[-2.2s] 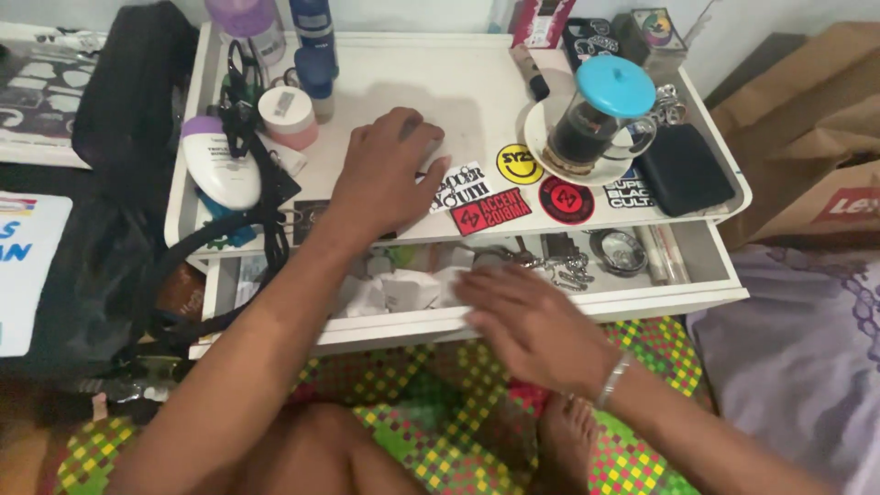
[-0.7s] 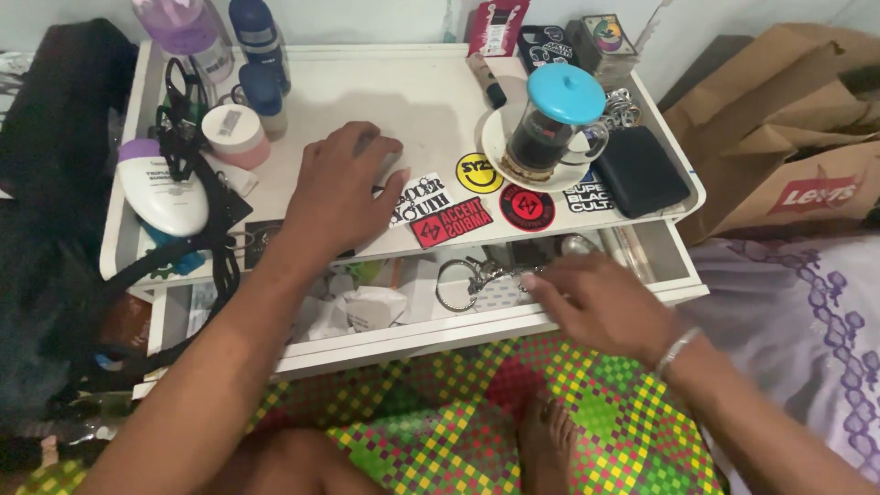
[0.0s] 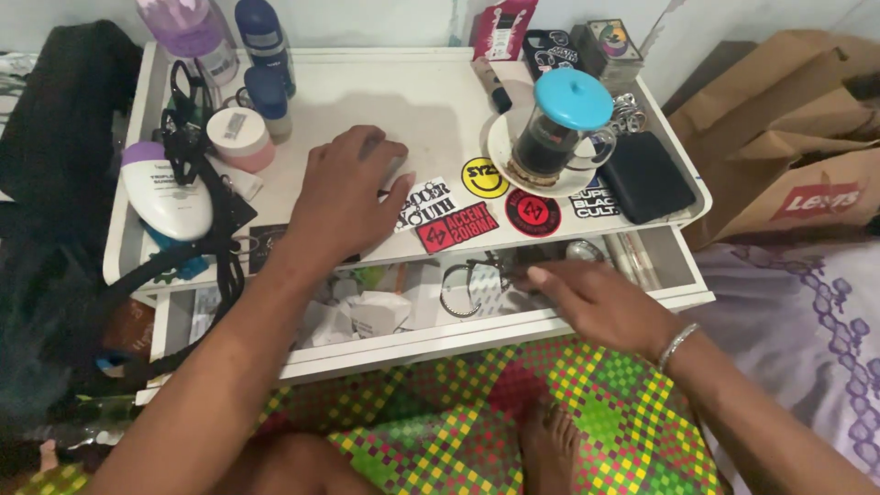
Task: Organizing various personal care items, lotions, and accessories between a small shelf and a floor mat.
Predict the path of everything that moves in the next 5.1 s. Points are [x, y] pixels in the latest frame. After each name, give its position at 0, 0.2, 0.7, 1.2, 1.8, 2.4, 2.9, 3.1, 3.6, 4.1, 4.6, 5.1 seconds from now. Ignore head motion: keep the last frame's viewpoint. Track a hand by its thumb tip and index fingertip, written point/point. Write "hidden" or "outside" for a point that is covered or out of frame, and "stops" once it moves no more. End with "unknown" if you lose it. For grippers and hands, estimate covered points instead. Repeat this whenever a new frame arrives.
silver pill blister pack: [485, 287] [485, 287] [461, 294] [462, 291] [463, 289] hidden hidden hidden hidden hidden [475, 278] [475, 278]
right hand: [543, 273]/[532, 286] [544, 269]/[535, 292] [471, 290]/[468, 285] [452, 296]/[450, 289] [476, 286]/[472, 286] [453, 291]/[452, 280] [451, 293]/[449, 280] [450, 293]/[448, 281] [446, 296]/[446, 288] [462, 291]/[463, 294] [578, 302]/[565, 314] [576, 308]/[556, 312]

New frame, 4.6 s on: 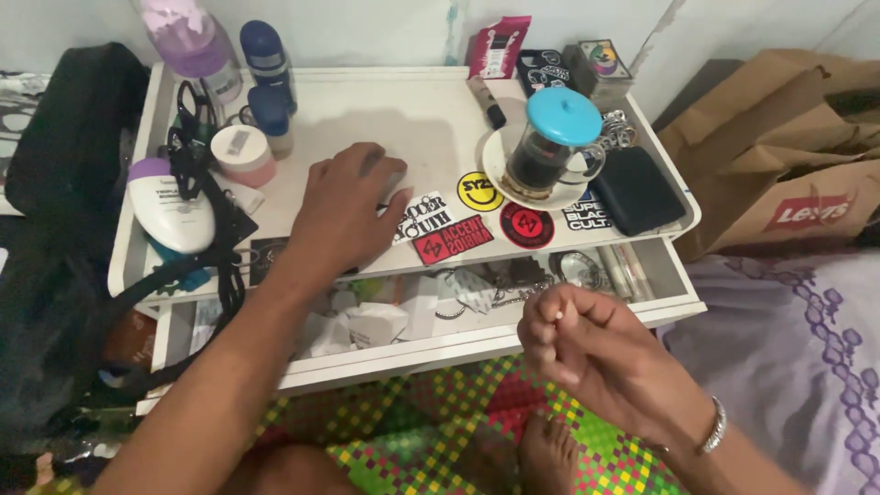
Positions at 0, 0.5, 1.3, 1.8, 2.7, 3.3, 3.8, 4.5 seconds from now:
white drawer: [429, 322] [429, 322] [429, 322] [429, 322] [429, 322] [427, 322] [432, 306] [440, 303]
tiny white pill: [560, 315] [553, 322] [542, 330] [538, 339] hidden hidden hidden hidden
left hand: [405, 199]/[401, 170] [405, 199]/[400, 170] [404, 200]/[400, 171] [404, 200]/[400, 172] [404, 200]/[399, 171] [402, 199]/[398, 171] [409, 230]/[402, 193] [401, 336]/[407, 250]
right hand: [568, 313]/[556, 325] [567, 319]/[548, 323] [562, 342]/[548, 322] [558, 353]/[547, 332] [520, 315]/[505, 283] [493, 363]/[491, 326] [499, 343]/[492, 305] [481, 323]/[475, 285]

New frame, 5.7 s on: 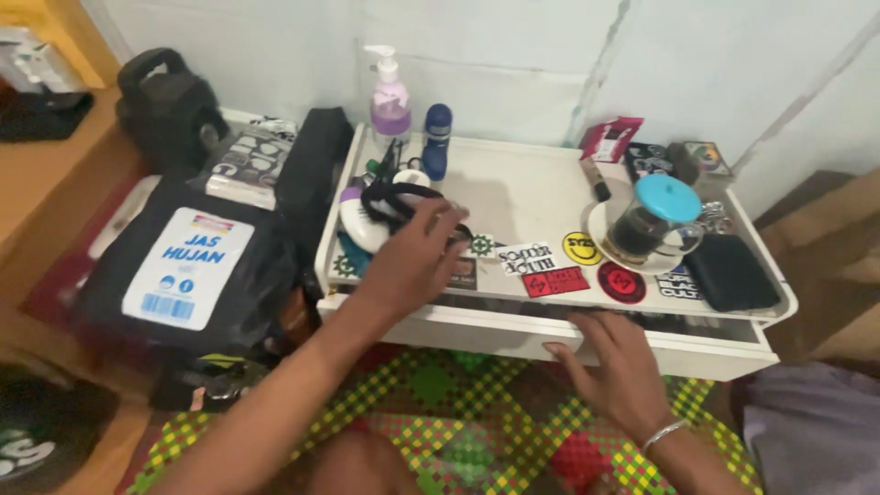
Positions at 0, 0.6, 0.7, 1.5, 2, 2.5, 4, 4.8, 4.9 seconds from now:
white drawer: [543, 334] [530, 321] [529, 320] [537, 323] [539, 336] [547, 327] stops
black lanyard with keys: [401, 206] [411, 220] [411, 220] [411, 220] [411, 220] [407, 220] [664, 136] [559, 193] [554, 198]
left hand: [464, 253]/[462, 224] [488, 339]/[495, 264] [486, 336]/[494, 265] [485, 324]/[490, 270] [491, 325]/[493, 280] [381, 204]/[363, 184] unknown
right hand: [557, 350]/[573, 317] [556, 350]/[575, 312] [555, 348]/[575, 312] [559, 335]/[567, 291] [560, 335]/[572, 302] [560, 342]/[572, 316] [586, 161]/[541, 148] [610, 117]/[597, 76] [594, 130]/[593, 85]

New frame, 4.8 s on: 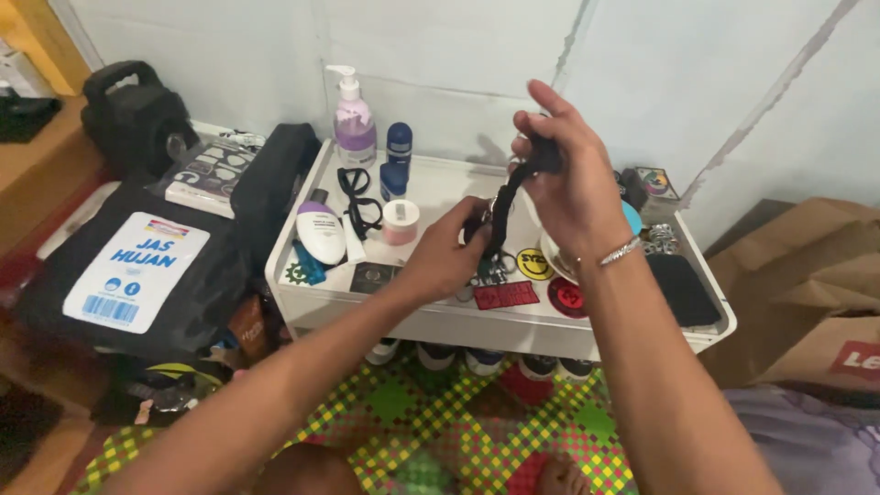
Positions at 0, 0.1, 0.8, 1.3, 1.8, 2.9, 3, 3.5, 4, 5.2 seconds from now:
black lanyard with keys: [506, 199] [503, 205] [456, 241] [428, 232] [430, 228] [435, 239] [441, 242] [442, 243] [444, 244] [456, 216]
black-framed eyeglasses: [359, 201] [359, 201] [359, 201] [345, 189] [328, 148] [427, 154] [434, 154] [477, 188] [478, 187] [456, 175]
left hand: [488, 231]/[489, 211] [472, 225]/[474, 205] [431, 231]/[426, 192] [361, 217]/[349, 194] [335, 183]/[334, 161] [452, 177]/[451, 179] [462, 185]/[461, 186] [472, 189]/[491, 178] [457, 206]/[493, 149] [450, 266]/[454, 244]
right hand: [539, 124]/[532, 89] [530, 138]/[531, 98] [454, 240]/[479, 202] [453, 221]/[476, 201] [449, 220]/[469, 203] [447, 224]/[465, 204] [448, 224]/[464, 203] [452, 225]/[463, 204] [451, 224]/[467, 208] [478, 219]/[482, 210]

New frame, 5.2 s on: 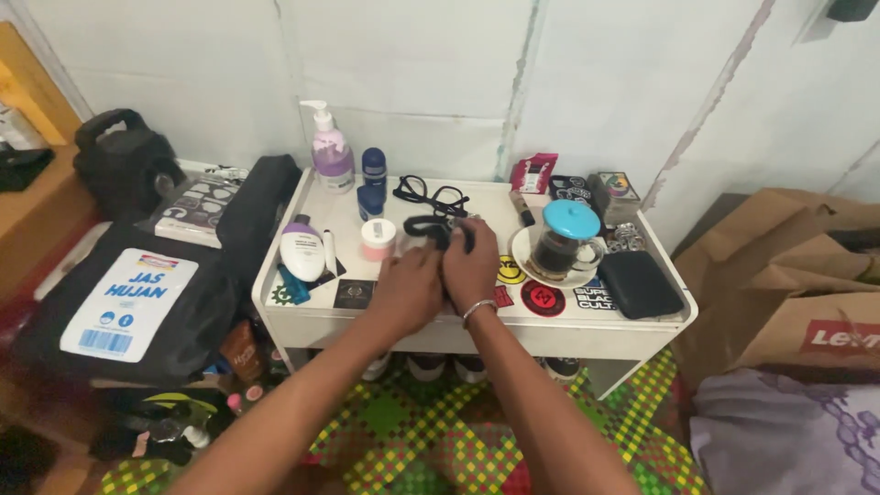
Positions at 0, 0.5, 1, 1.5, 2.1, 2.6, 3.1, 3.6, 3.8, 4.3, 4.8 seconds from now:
black lanyard with keys: [437, 230] [436, 225] [428, 220] [427, 218] [416, 218] [458, 241] [462, 261] hidden hidden hidden hidden
left hand: [437, 278]/[439, 257] [428, 260]/[438, 236] [435, 254]/[428, 233] [423, 249]/[424, 231] [426, 260]/[429, 235] [462, 267]/[454, 238] [678, 367]/[758, 353] unknown
right hand: [460, 231]/[464, 222] [457, 237]/[460, 223] [449, 238]/[455, 222] [445, 238]/[451, 223] [447, 245]/[449, 227] [542, 322]/[540, 311] [724, 404]/[726, 396] outside unknown

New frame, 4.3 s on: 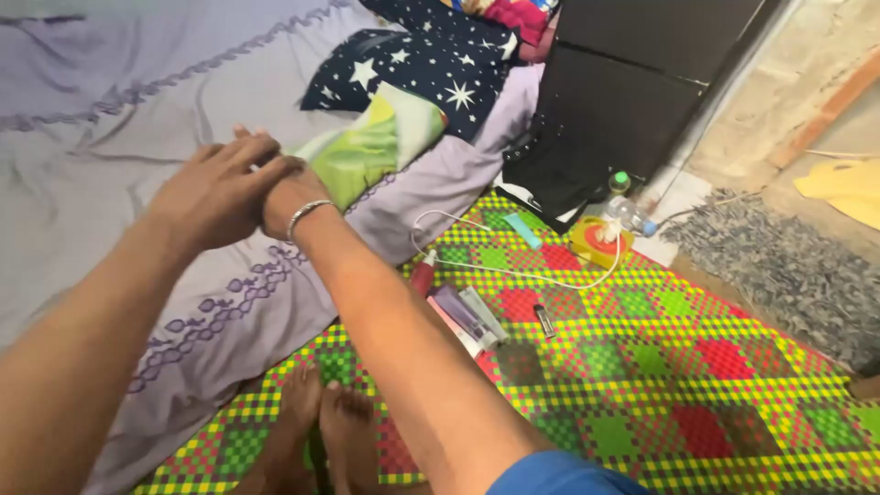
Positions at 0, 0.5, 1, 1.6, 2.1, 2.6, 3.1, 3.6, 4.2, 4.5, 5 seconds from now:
small teal tube: [523, 230] [523, 230] [523, 230] [535, 234] [522, 237] [500, 276] [511, 321] [511, 321] [511, 321] [511, 321] hidden
red spray bottle: [422, 276] [422, 276] [422, 276] [422, 276] [422, 276] [412, 284] [423, 295] [429, 296] [426, 292] [426, 287] [442, 290]
metal nail clipper: [545, 320] [545, 320] [545, 320] [545, 320] [545, 320] [545, 320] [556, 322] [526, 272] [524, 271] [520, 263] [514, 247]
left hand: [260, 210]/[297, 167] [352, 226]/[379, 191] [374, 171]/[388, 150] [479, 225]/[486, 214] [446, 228]/[451, 223] [439, 251]/[433, 248] [438, 266]/[434, 266] [440, 274]/[434, 274] [443, 273]/[453, 245] [447, 265]/[453, 254] [442, 256]/[439, 248]
right hand: [261, 202]/[226, 147] [354, 225]/[343, 184] [444, 199]/[462, 182] [542, 245]/[553, 243] [521, 245]/[534, 225] [505, 274]/[508, 269] [551, 308]/[554, 304] [525, 293]/[532, 293] [528, 276]/[542, 271] [489, 254]/[495, 255] [427, 239]/[436, 249]

